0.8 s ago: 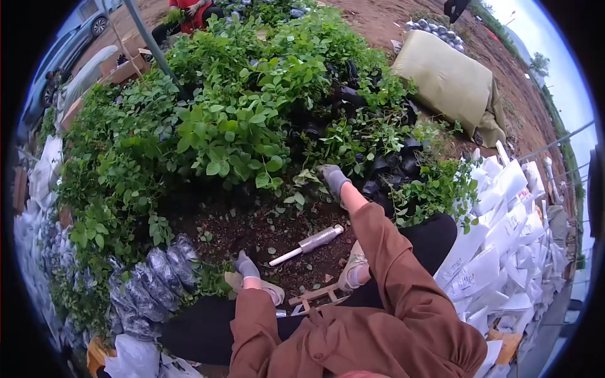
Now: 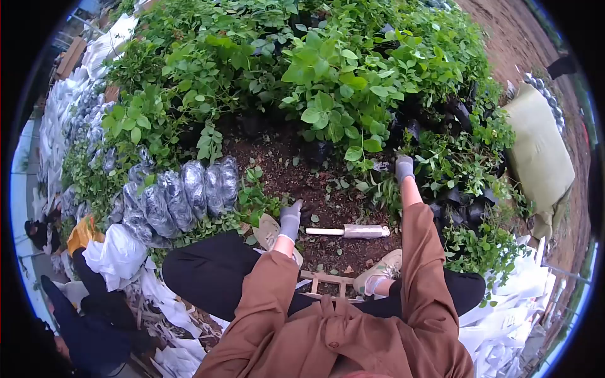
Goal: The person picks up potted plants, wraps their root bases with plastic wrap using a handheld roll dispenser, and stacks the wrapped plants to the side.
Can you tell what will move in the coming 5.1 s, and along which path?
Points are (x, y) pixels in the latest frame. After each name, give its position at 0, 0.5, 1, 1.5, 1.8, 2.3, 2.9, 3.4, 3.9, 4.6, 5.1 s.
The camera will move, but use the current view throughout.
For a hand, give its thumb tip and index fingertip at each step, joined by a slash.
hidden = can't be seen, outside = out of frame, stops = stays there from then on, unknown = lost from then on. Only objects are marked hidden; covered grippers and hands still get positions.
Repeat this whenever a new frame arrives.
plastic wrap roll dispenser: (357, 232) (357, 232) (357, 232) (357, 232) (357, 232) (357, 232) (376, 220) (344, 210) (340, 209) (341, 207) (351, 202)
leafy plant in black pot: (267, 203) (278, 202) (302, 210) (323, 187) (320, 191) (324, 196) (300, 204) (297, 204) (300, 200) (294, 203) (299, 194)
left hand: (301, 200)/(290, 203) (311, 205)/(301, 209) (329, 217)/(328, 213) (337, 213)/(330, 210) (333, 211)/(323, 206) (340, 218)/(328, 214) (332, 206)/(321, 203) (328, 209)/(317, 197) (329, 205)/(322, 198) (328, 204)/(307, 211) (326, 202)/(324, 202)
right hand: (394, 162)/(394, 157) (387, 195)/(392, 190) (357, 206)/(357, 201) (365, 185)/(360, 178) (362, 237)/(357, 238) (329, 231)/(327, 238) (384, 240)/(371, 238) (358, 227)/(344, 235) (355, 225)/(344, 235) (344, 229)/(355, 221) (360, 229)/(372, 214)

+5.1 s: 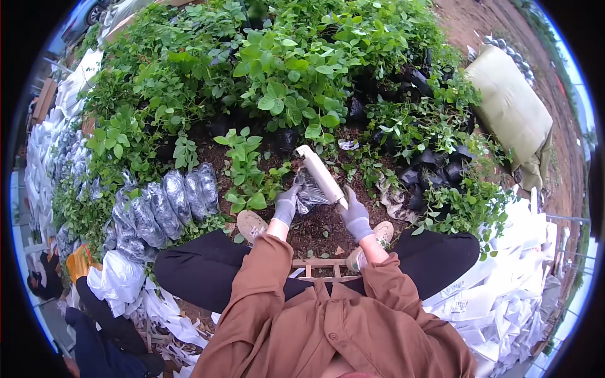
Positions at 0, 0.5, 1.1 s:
plastic wrap roll dispenser: (323, 180) (309, 203) (314, 207)
leafy plant in black pot: (274, 183) (262, 141) (268, 174)
left hand: (301, 186)/(299, 187) (294, 154)/(303, 148) (305, 185)/(325, 173)
right hand: (336, 202)/(345, 187) (343, 221)/(338, 197) (347, 228)/(347, 207)

